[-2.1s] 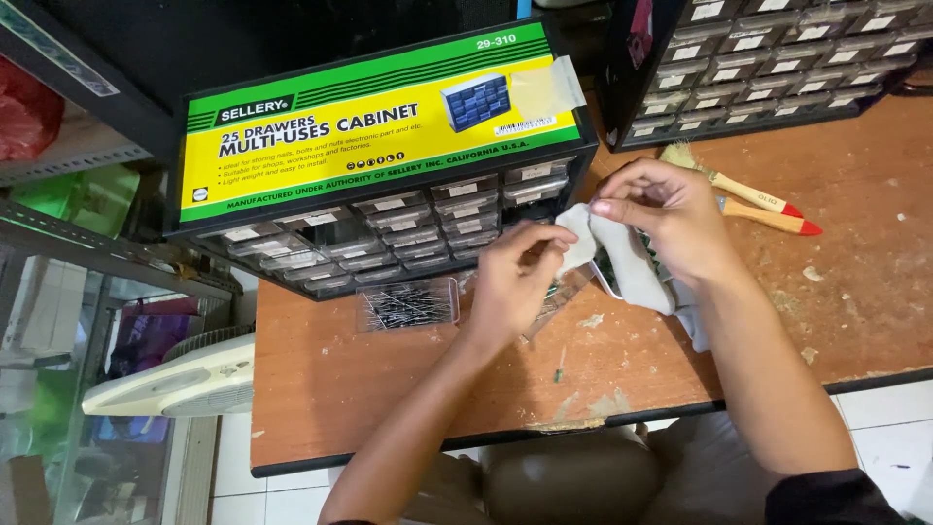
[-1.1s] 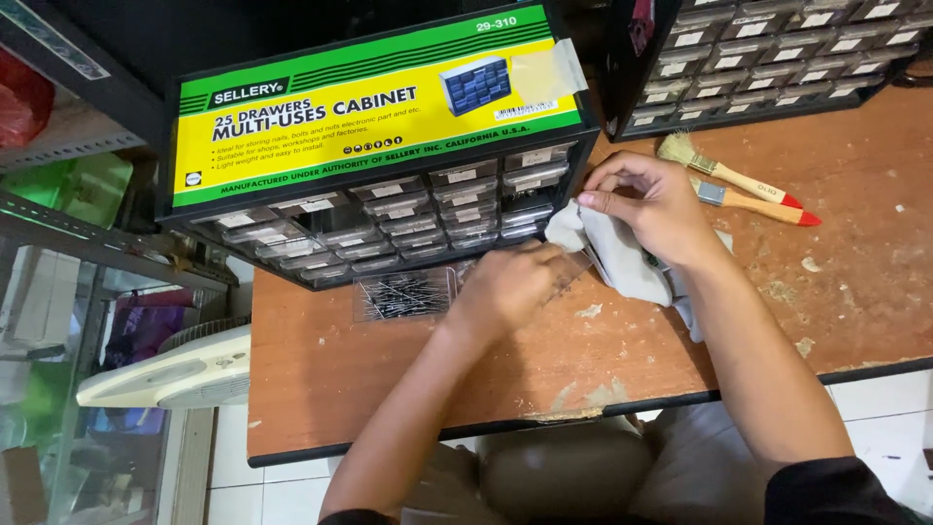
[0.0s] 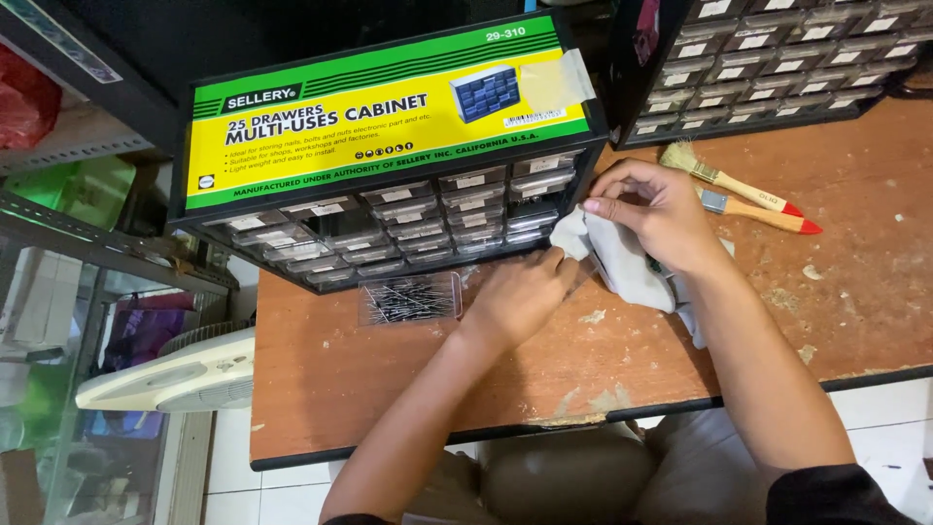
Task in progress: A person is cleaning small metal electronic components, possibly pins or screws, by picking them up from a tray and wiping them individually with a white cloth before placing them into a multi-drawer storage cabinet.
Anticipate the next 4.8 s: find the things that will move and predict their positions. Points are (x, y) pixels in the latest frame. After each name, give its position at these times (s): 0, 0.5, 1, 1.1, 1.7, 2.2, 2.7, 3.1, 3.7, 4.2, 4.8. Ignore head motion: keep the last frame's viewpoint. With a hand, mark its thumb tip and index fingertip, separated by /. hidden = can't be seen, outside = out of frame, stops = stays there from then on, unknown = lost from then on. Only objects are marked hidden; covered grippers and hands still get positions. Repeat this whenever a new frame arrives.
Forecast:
bunch of small green components with wire leads: hidden hidden (570, 222) (567, 219) (544, 241) (575, 230) (570, 218) stops
left hand: (556, 295)/(561, 282) (571, 277)/(571, 266) (565, 233)/(564, 217) (564, 230)/(561, 218) (540, 228)/(549, 218) (575, 231)/(577, 231) (562, 227)/(561, 227) (563, 230)/(563, 229) (573, 242)/(567, 243) (564, 239)/(559, 240) (560, 230)/(554, 233)
right hand: (585, 209)/(589, 196) (597, 199)/(603, 185) (606, 200)/(606, 190) (599, 203)/(596, 189) (607, 213)/(611, 190) (590, 237)/(580, 217) (588, 222)/(580, 207) (584, 221)/(578, 209) (576, 238)/(567, 222) (586, 221)/(579, 206) (590, 225)/(564, 210)

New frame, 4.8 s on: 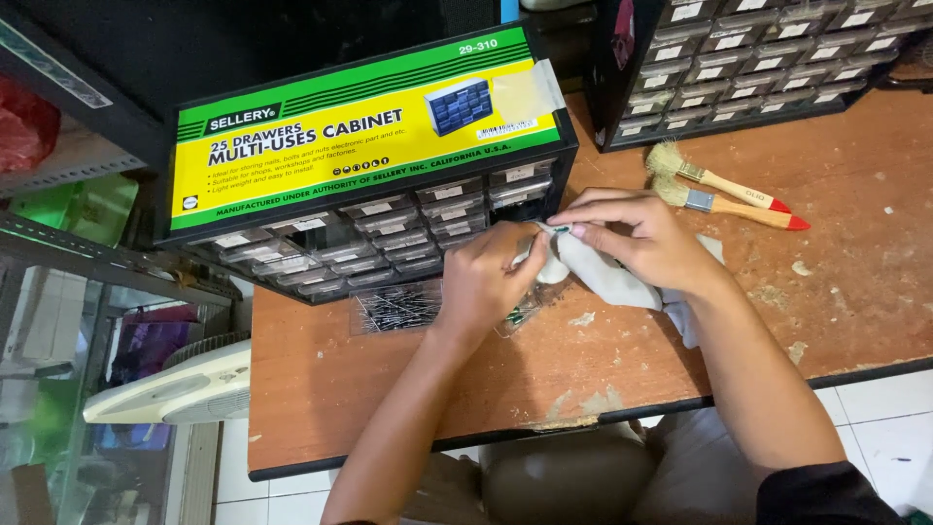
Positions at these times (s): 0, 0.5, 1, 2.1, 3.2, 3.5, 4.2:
white cloth: (599, 270) (596, 273) (607, 276) (622, 243) (648, 267) (609, 267) (604, 265)
bunch of small green components with wire leads: (560, 229) (556, 228) (522, 273) (539, 254) (538, 238) (546, 233) (558, 234)
left hand: (546, 237)/(540, 240) (541, 237)/(548, 232) (559, 254)/(549, 252) (554, 247)/(548, 242) (528, 252)/(543, 228) (545, 244)/(555, 218) (559, 241)/(550, 229)
right hand: (574, 232)/(547, 218) (559, 240)/(548, 229) (565, 239)/(560, 220) (620, 181)/(607, 173) (648, 210)/(629, 194) (575, 215)/(583, 181) (569, 221)/(575, 207)

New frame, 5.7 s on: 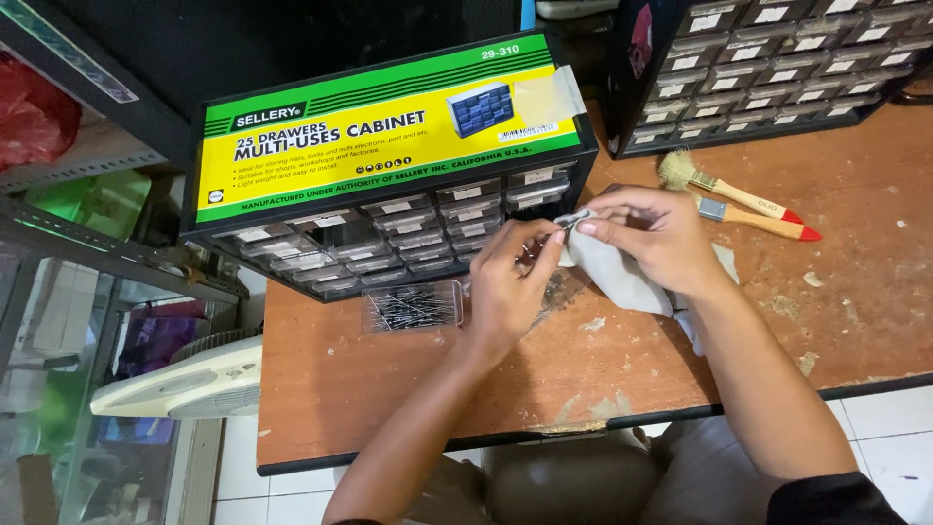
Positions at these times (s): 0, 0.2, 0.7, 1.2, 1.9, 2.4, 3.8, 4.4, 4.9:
white cloth: (615, 271) (612, 272) (611, 273) (606, 273) (611, 276) (614, 284) (648, 290) (664, 291) (657, 286)
bunch of small green components with wire leads: (564, 230) (564, 229) (565, 228) (561, 230) (564, 228) (568, 233) (547, 275) hidden hidden
left hand: (560, 231)/(555, 229) (558, 233)/(556, 229) (559, 235)/(556, 225) (555, 232)/(553, 222) (559, 240)/(546, 219) (559, 239)/(548, 218) (576, 251)/(573, 256) (544, 319)/(529, 314) (532, 319)/(530, 321)
right hand: (583, 231)/(583, 211) (579, 233)/(576, 215) (574, 229)/(574, 212) (576, 237)/(573, 219) (572, 239)/(566, 224) (563, 246)/(565, 240) (579, 245)/(576, 248) (625, 251)/(637, 252) (615, 217)/(625, 223)

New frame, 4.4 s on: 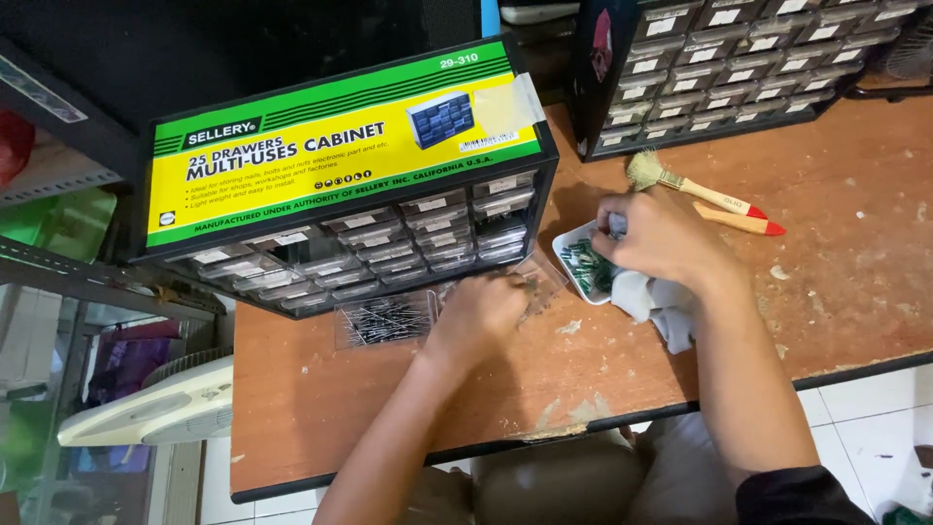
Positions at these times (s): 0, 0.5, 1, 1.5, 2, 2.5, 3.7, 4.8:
bunch of small green components with wire leads: hidden hidden hidden hidden hidden (537, 262) (546, 260) (550, 242)
left hand: (522, 324)/(508, 320) (510, 325)/(509, 327) (510, 332)/(512, 339) (510, 321)/(515, 330) (534, 298)/(529, 283) (529, 281)/(537, 266) (504, 314)/(503, 321) (540, 261)/(536, 232)
right hand: (597, 254)/(609, 255) (585, 221)/(595, 227) (578, 218)/(591, 228) (577, 219)/(588, 230) (579, 214)/(587, 225) (547, 263)/(541, 268) (558, 263)/(556, 266) (568, 244)/(552, 239)

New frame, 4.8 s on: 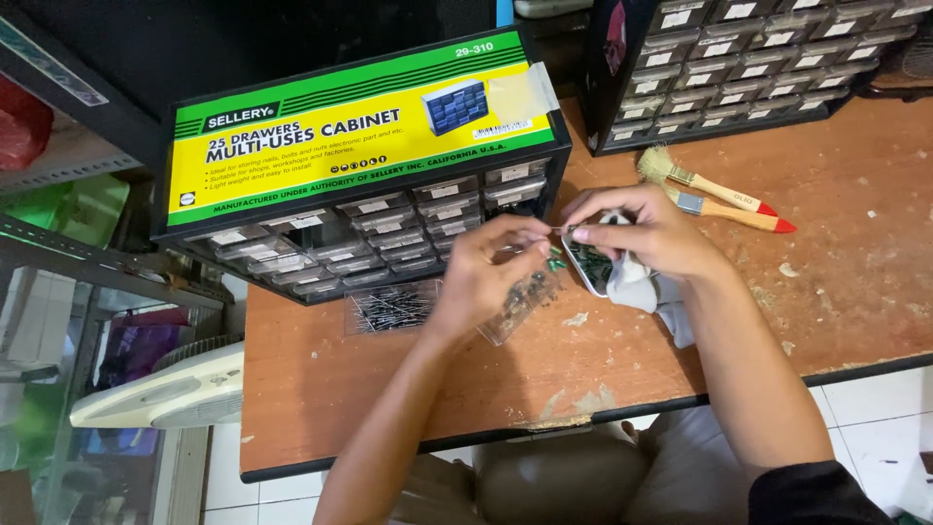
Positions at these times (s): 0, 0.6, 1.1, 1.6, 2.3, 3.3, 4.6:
white cloth: (634, 283) (621, 286) (607, 285) (592, 281) (607, 285) (587, 283) (616, 290)
bunch of small green components with wire leads: (560, 233) (538, 231) (541, 232) (527, 229) (535, 231) (536, 230) (555, 247)
left hand: (549, 252)/(546, 223) (530, 234)/(523, 221) (524, 233)/(516, 222) (513, 233)/(505, 222) (526, 237)/(504, 229) (521, 234)/(503, 224) (538, 231)/(552, 270)
right hand: (578, 235)/(562, 230) (548, 243)/(544, 220) (538, 235)/(528, 227) (534, 233)/(526, 224) (547, 232)/(531, 216) (539, 238)/(528, 226) (552, 258)/(546, 246)

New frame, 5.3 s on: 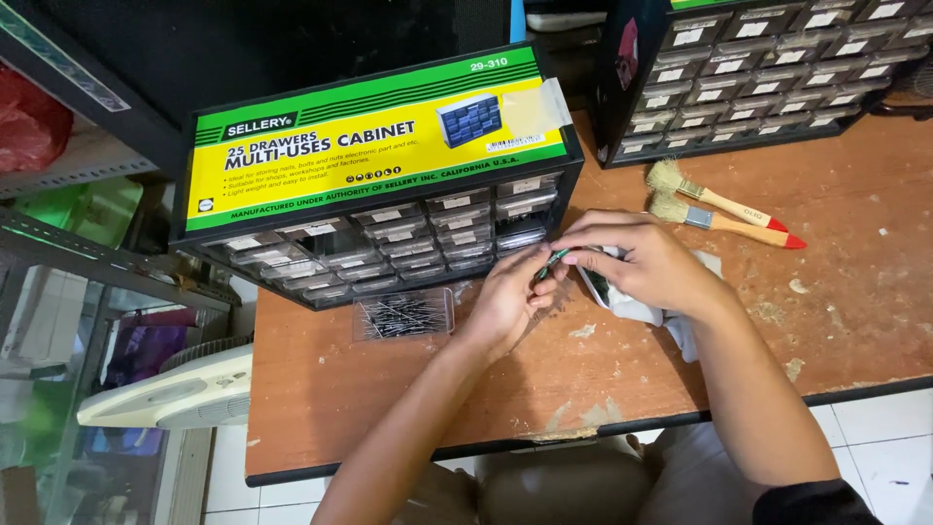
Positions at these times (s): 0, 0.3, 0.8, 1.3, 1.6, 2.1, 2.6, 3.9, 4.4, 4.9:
white cloth: (633, 302) (634, 301) (633, 302) (631, 299) (631, 297) (628, 291) (622, 291) (599, 278) (595, 281) (593, 285)
bunch of small green components with wire leads: (555, 258) (569, 257) (569, 259) (567, 259) (564, 256) (575, 248) (570, 249) (558, 240) (552, 241) (549, 236)
left hand: (544, 247)/(566, 245) (556, 264)/(573, 252) (557, 263)/(573, 251) (555, 264)/(574, 247) (554, 264)/(573, 240) (564, 254)/(572, 260) (567, 263)/(572, 261) (552, 249)/(555, 242) (551, 249)/(553, 242) (544, 243)/(556, 246)
right hand: (566, 259)/(546, 250) (575, 259)/(557, 257) (575, 259)/(559, 256) (576, 254)/(562, 251) (578, 251)/(564, 244) (605, 238)/(571, 226) (608, 216)/(580, 216) (583, 239)/(576, 220) (573, 244)/(566, 225) (566, 249)/(556, 229)

